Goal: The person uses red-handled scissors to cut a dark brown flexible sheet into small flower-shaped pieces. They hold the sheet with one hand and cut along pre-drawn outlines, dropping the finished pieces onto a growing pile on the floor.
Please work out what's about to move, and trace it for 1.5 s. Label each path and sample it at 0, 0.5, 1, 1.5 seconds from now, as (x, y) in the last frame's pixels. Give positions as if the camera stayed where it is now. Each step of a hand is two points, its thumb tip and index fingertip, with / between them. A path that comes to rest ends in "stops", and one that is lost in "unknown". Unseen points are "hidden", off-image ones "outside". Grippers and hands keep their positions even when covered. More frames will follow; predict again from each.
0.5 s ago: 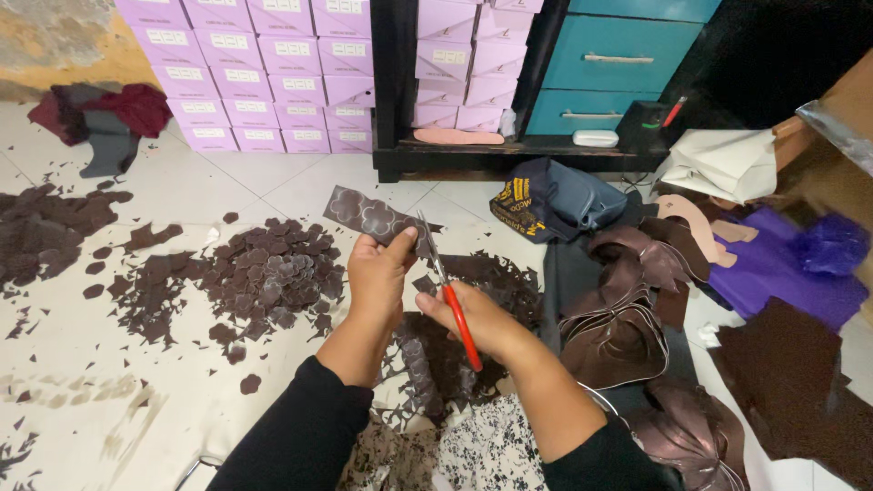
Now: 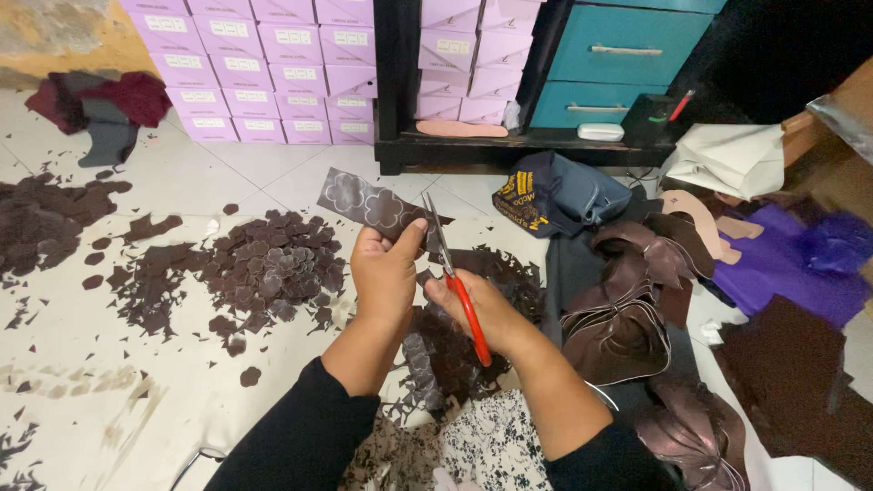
dark brown strip with flower outlines: (377, 207) (370, 209) (366, 206) (359, 204)
left hand: (418, 221)/(410, 222) (413, 218)/(401, 220) (409, 218)/(398, 217) (402, 218)/(391, 215)

